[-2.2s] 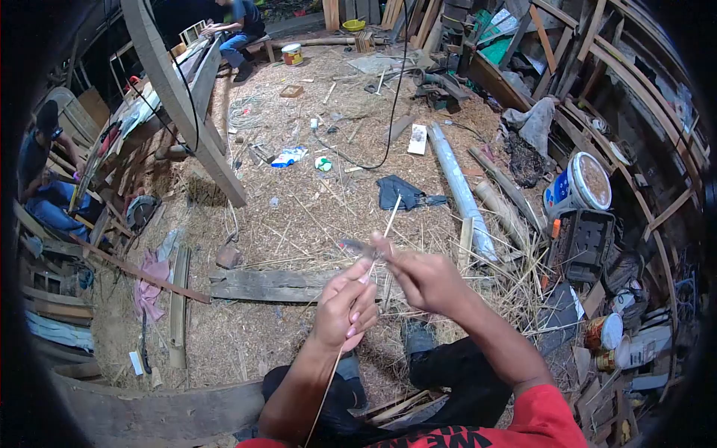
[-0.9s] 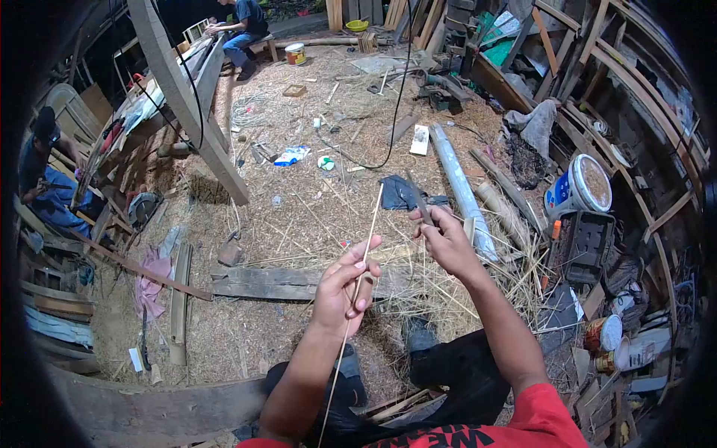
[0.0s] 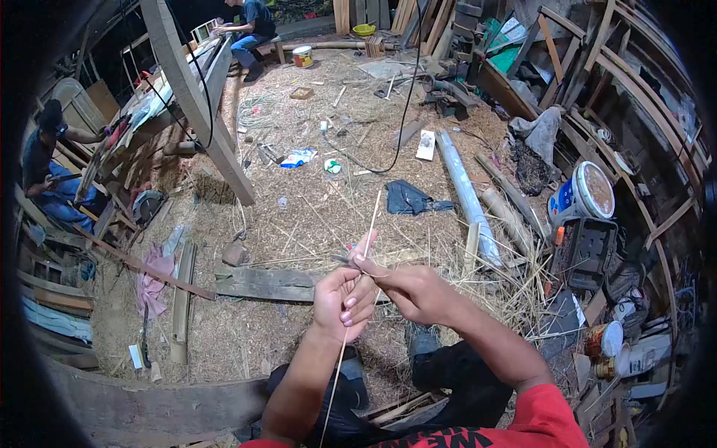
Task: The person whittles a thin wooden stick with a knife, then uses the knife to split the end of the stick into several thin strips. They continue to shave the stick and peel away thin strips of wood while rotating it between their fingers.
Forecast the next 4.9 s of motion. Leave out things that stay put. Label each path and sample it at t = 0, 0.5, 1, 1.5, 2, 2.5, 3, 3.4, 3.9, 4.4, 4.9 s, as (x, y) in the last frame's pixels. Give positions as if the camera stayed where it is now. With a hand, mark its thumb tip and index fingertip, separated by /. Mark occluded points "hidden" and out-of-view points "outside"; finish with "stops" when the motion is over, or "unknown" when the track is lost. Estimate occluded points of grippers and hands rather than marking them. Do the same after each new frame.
thin wooden stick: (352, 307) (367, 311) (364, 305) (380, 313) (365, 307) (363, 307) (366, 309) (367, 313) (363, 308) (381, 319) (372, 310)
knife with dark handle: (373, 274) (409, 241) (388, 277) (445, 221) (406, 256) (391, 274) (393, 271) (414, 245) (394, 278) (471, 212) (407, 264)
left hand: (352, 267)/(374, 248) (375, 277)/(396, 248) (369, 271)/(384, 240) (389, 285)/(409, 252) (376, 278)/(392, 246) (374, 271)/(389, 242) (378, 269)/(392, 242) (378, 274)/(395, 246) (371, 271)/(386, 240) (395, 291)/(413, 257) (385, 279)/(399, 248)
right hand: (389, 288)/(369, 271) (413, 261)/(397, 236) (402, 290)/(386, 276) (438, 228)/(428, 202) (419, 266)/(405, 253) (409, 289)/(391, 273) (409, 286)/(398, 276) (419, 258)/(403, 236) (411, 286)/(389, 264) (459, 221)/(455, 186) (426, 275)/(404, 256)

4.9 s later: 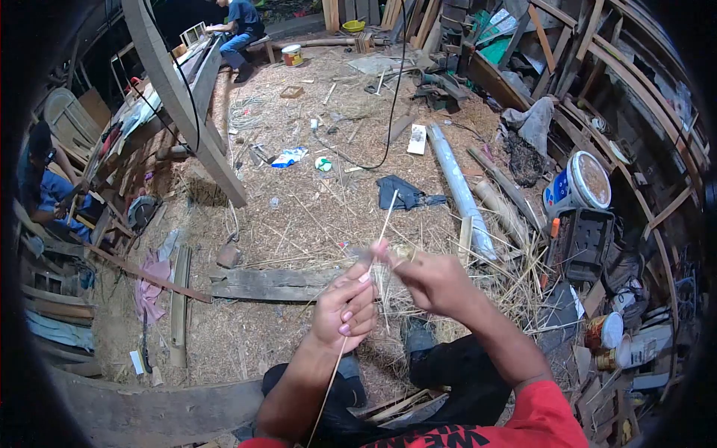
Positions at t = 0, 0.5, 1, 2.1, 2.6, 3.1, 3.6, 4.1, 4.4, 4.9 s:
thin wooden stick: (353, 311) (349, 311) (353, 311) (368, 315) (366, 309) (368, 314) (379, 320) (357, 314) (362, 316) (363, 315)
knife with dark handle: (390, 263) (379, 275) (385, 265) (441, 216) (392, 267) (461, 213) (446, 211) (381, 276) (407, 239) (395, 270)
left hand: (365, 279)/(380, 247) (358, 275)/(375, 244) (361, 274)/(373, 253) (379, 287)/(402, 256) (377, 279)/(390, 254) (386, 288)/(397, 257) (390, 287)/(411, 257) (365, 272)/(382, 238) (372, 278)/(391, 244) (378, 275)/(389, 252)
right hand: (410, 273)/(385, 255) (401, 293)/(373, 268) (409, 274)/(386, 257) (441, 223)/(428, 193) (408, 285)/(382, 255) (452, 210)/(445, 190) (430, 213)/(426, 222) (400, 290)/(372, 265) (419, 249)/(400, 223) (410, 276)/(393, 256)

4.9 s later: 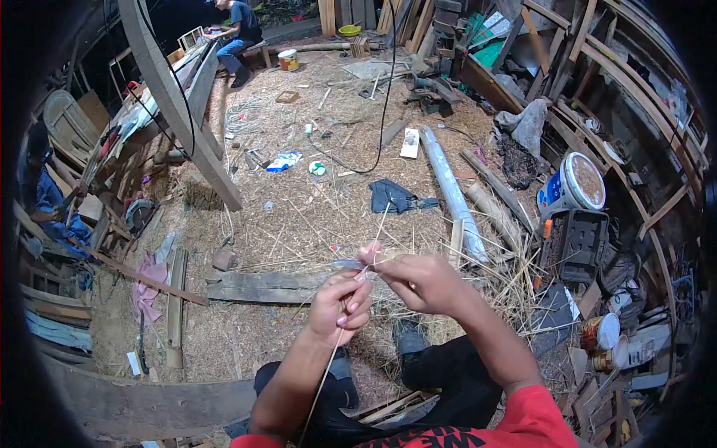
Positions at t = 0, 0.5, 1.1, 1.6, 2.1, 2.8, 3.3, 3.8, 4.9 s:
thin wooden stick: (345, 314) (353, 317) (347, 319) (342, 320) (349, 321) (358, 321) (347, 321) (342, 323) (321, 320)
knife with dark handle: (375, 270) (436, 212) (412, 233) (371, 265) (390, 256) (401, 242) (426, 222) (413, 217) (346, 271)
left hand: (358, 275)/(371, 253) (370, 285)/(378, 254) (358, 273)/(375, 246) (349, 280)/(369, 248) (360, 285)/(375, 247) (370, 290)/(389, 252) (363, 276)/(378, 251) (362, 291)/(370, 263) (329, 273)/(336, 241)
right hand: (390, 276)/(372, 257) (428, 208)/(417, 197) (401, 233)/(401, 206) (391, 276)/(364, 250) (393, 264)/(386, 221) (402, 254)/(393, 228) (407, 228)/(400, 223) (391, 218)/(389, 217) (348, 279)/(345, 230)

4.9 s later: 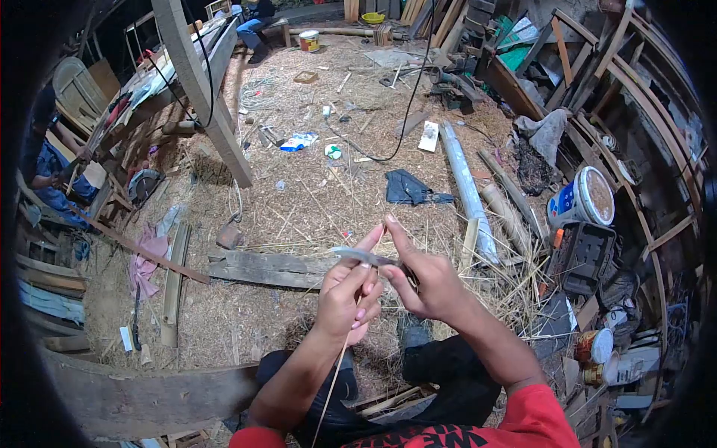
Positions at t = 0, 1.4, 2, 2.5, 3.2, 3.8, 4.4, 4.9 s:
thin wooden stick: (354, 314) (359, 317) (354, 311) (366, 312) (365, 315) (367, 314) (368, 318) (363, 315)
knife with dark handle: (388, 263) (411, 256) (427, 239) (411, 254) (404, 264) (406, 266) (431, 239) (409, 261)
left hand: (369, 264)/(375, 229) (379, 265)/(391, 233) (359, 253)/(377, 226) (381, 263)/(393, 234) (382, 265)/(393, 236) (383, 265)/(396, 239) (390, 269)/(402, 241) (383, 265)/(395, 240)
right hand: (388, 271)/(392, 219) (414, 258)/(417, 209) (424, 245)/(430, 200) (412, 263)/(420, 208) (403, 272)/(414, 213) (408, 270)/(422, 209) (426, 246)/(447, 190) (405, 271)/(418, 210)

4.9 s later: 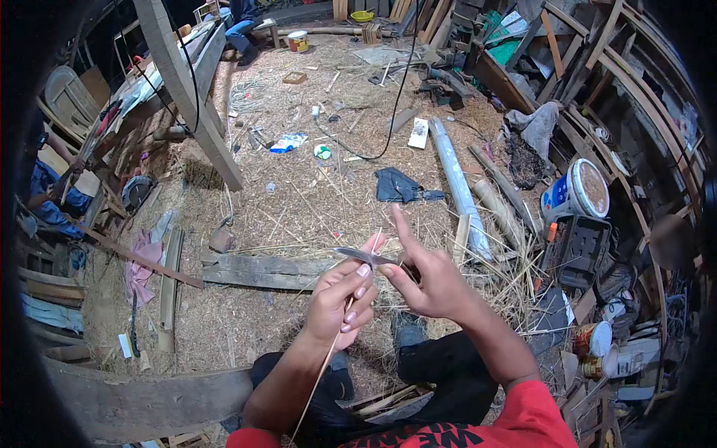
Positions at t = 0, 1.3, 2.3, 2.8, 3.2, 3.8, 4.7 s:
knife with dark handle: (389, 262) (392, 259) (397, 251) (402, 250) (399, 248) (398, 244) (401, 252)
left hand: (361, 267)/(376, 241) (368, 272)/(387, 252) (370, 272)/(385, 249) (372, 273)/(387, 250) (376, 276)/(390, 254) (374, 275)/(383, 248) (372, 267)/(384, 236)
right hand: (386, 273)/(397, 210) (393, 267)/(387, 226) (398, 261)/(388, 230) (399, 263)/(391, 231) (402, 260)/(395, 228) (398, 254)/(390, 235) (398, 260)/(399, 218)

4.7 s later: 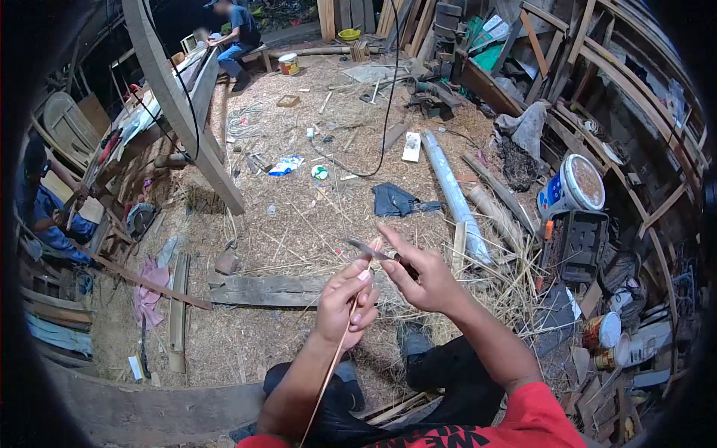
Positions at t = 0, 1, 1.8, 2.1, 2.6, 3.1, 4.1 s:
thin wooden stick: (348, 324) (345, 321) (343, 326) (345, 325) (346, 324) (342, 323) (325, 303)
knife with dark handle: (390, 259) (386, 257) (395, 248) (396, 239) (383, 254) (381, 261) (423, 234)
left hand: (364, 274)/(374, 246) (365, 268)/(377, 247) (362, 276)/(373, 253) (365, 272)/(375, 249) (364, 271)/(375, 247) (357, 267)/(367, 245) (306, 216)/(315, 210)
right hand: (387, 267)/(386, 228) (388, 265)/(384, 249) (389, 254)/(387, 251) (390, 253)/(388, 250) (385, 265)/(384, 259) (384, 267)/(386, 270) (396, 254)/(402, 236)

